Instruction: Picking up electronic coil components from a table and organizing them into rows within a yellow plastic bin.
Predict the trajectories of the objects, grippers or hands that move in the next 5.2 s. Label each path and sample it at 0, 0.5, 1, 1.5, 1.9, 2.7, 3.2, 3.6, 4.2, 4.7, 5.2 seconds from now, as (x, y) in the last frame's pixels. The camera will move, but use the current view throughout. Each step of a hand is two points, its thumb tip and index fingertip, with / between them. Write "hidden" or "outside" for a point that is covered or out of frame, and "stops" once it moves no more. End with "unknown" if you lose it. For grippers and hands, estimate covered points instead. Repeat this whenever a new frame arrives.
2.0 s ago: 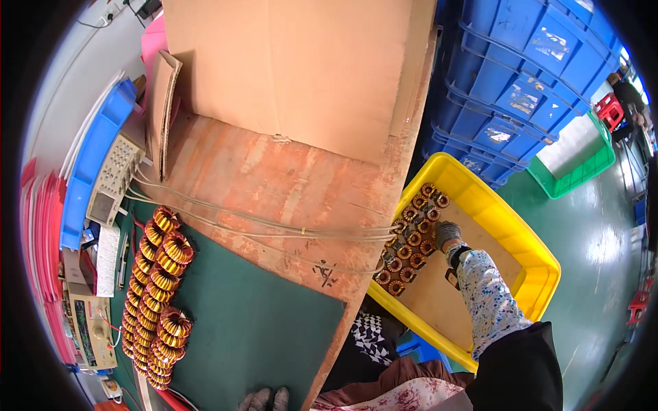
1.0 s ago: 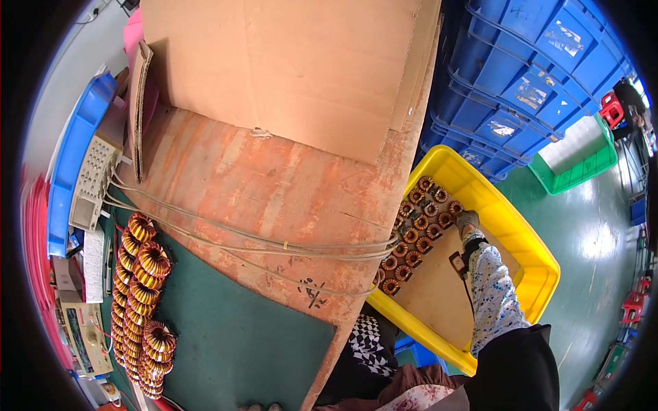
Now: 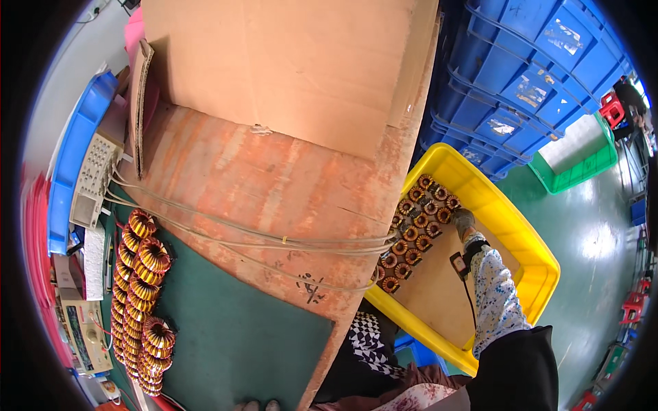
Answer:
bunch of copper toroidal coils: (452, 216) (442, 236) (446, 219) stops
bunch of copper toroidal coils: (157, 342) (157, 342) (157, 342) (157, 342) (157, 342) (206, 398) (415, 329) (416, 298) (408, 291) (416, 284) (427, 271)
bunch of copper toroidal coils: (151, 372) (151, 372) (151, 372) (151, 372) (151, 372) (151, 372) (245, 311) hidden hidden hidden hidden
left hand: outside/(271, 401) outside/(273, 404) outside/(273, 402) outside/(272, 409) outside outside outside outside outside/(275, 410) unknown
right hand: (453, 217)/(457, 214) (441, 229)/(444, 231) (443, 232)/(452, 228) (454, 219)/(461, 207) outside/(243, 400) (176, 398)/(190, 394) (422, 297)/(403, 312) (411, 279)/(411, 286) (416, 269)/(416, 275) (421, 267)/(421, 272) (428, 260)/(428, 260)

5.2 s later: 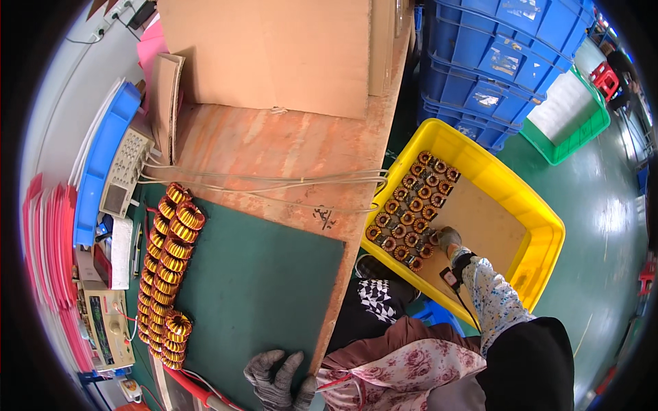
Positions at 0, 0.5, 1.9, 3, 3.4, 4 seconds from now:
bunch of copper toroidal coils: (430, 245) (418, 254) stops
bunch of copper toroidal coils: hidden hidden hidden (436, 240) (433, 234) (459, 219)
left hand: (312, 379)/(293, 356) (310, 392)/(295, 371) (298, 367)/(298, 363) (296, 382)/(291, 366) (297, 376)/(290, 364) (299, 370)/(294, 359)
right hand: (430, 235)/(430, 235) (416, 214)/(412, 206) (199, 366)/(175, 354) (430, 222)/(428, 231) (433, 216)/(431, 223) (458, 208)/(461, 210)

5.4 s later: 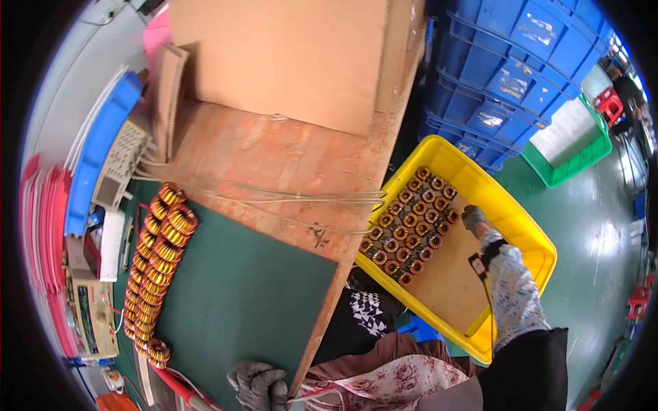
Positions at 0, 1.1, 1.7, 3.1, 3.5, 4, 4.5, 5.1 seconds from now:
bunch of copper toroidal coils: (176, 232) (197, 255) (303, 291) (463, 214) (465, 240) (425, 285) (433, 277) (432, 275)
left hand: (282, 382)/(280, 371) (296, 401)/(294, 390) (294, 398)/(295, 388) (302, 377)/(278, 351) (304, 378)/(278, 352) (308, 377)/(283, 350) (305, 378)/(282, 351) (298, 379)/(280, 356)
right hand: (466, 220)/(468, 217) (199, 284)/(174, 260) (291, 259)/(267, 306) (469, 200)/(468, 207) (461, 225)/(462, 231) (424, 291)/(427, 285) (429, 280)/(433, 267) (431, 281)/(434, 267)

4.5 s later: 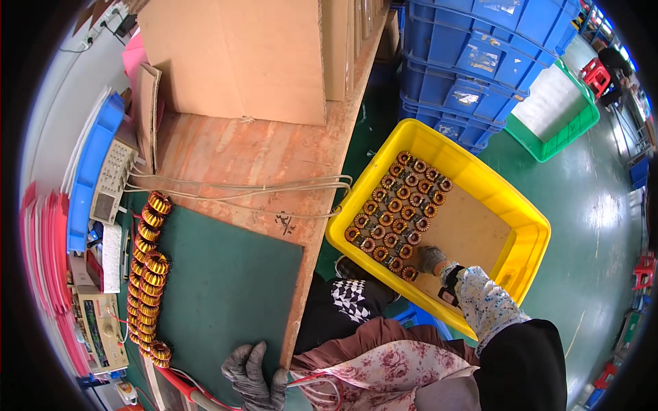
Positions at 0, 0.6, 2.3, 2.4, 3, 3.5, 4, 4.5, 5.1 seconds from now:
bunch of copper toroidal coils: (153, 275) (153, 275) (153, 275) (153, 275) (153, 275) (170, 302) (212, 333) (403, 260) (433, 240)
left hand: (286, 370)/(261, 346) (281, 372)/(260, 351) (283, 380)/(257, 357) (284, 379)/(259, 355) (288, 393)/(264, 375) (291, 393)/(269, 376) (290, 393)/(267, 375) (277, 382)/(253, 359) (281, 369)/(260, 346)
right hand: (417, 266)/(419, 252) (418, 266)/(420, 251) (420, 261)/(425, 252) (423, 260)/(428, 252) (307, 368)/(268, 348) (176, 320)/(151, 304) (183, 313)/(188, 340) (407, 225)/(387, 245) (425, 246)/(423, 234)

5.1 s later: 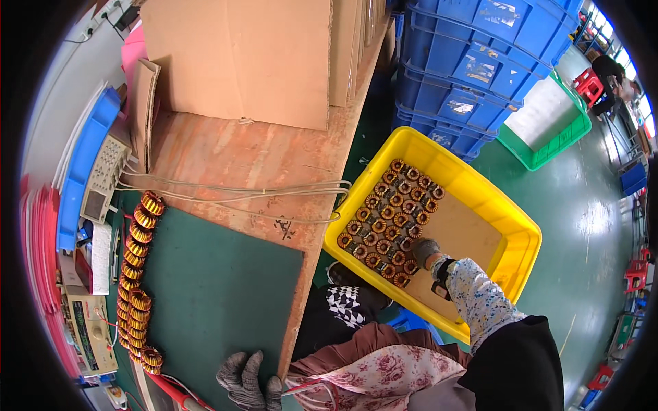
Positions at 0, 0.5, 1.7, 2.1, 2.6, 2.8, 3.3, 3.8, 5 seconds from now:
bunch of copper toroidal coils: (418, 248) (426, 239) (424, 227) stops
bunch of copper toroidal coils: (139, 310) (139, 310) (139, 310) (139, 310) (159, 338) (169, 338) (234, 313) (424, 195) (443, 213)
left hand: (279, 378)/(256, 355) (278, 377)/(256, 355) (278, 387)/(256, 366) (290, 404)/(269, 388) (295, 401)/(281, 381) (300, 400)/(288, 380) (291, 405)/(278, 390) (279, 383)/(262, 360) (279, 377)/(264, 356)
right hand: (411, 253)/(408, 242) (424, 243)/(422, 232) (427, 206)/(428, 195) outside/(195, 398) (166, 359)/(141, 347) (168, 361)/(147, 350) (197, 308)/(191, 337) (415, 207)/(419, 190) (443, 217)/(452, 211)

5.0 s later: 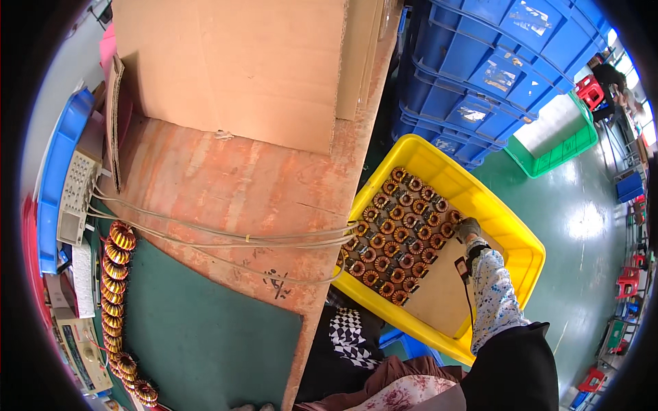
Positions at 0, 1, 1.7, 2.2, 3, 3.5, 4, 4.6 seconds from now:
bunch of copper toroidal coils: (454, 223) (457, 250) (418, 301) hidden hidden hidden hidden hidden
bunch of copper toroidal coils: (118, 250) (118, 250) (118, 250) (118, 250) (149, 278) (146, 286) (376, 325) (430, 295)
left hand: outside/(267, 404) outside/(265, 407) outside/(266, 407) outside unknown
right hand: (455, 228)/(465, 221) (448, 248)/(449, 246) (428, 303)/(426, 301) (433, 325)/(426, 314) (146, 317)/(118, 297) (143, 330)/(127, 304) (377, 314)/(346, 335) (427, 283)/(424, 283)

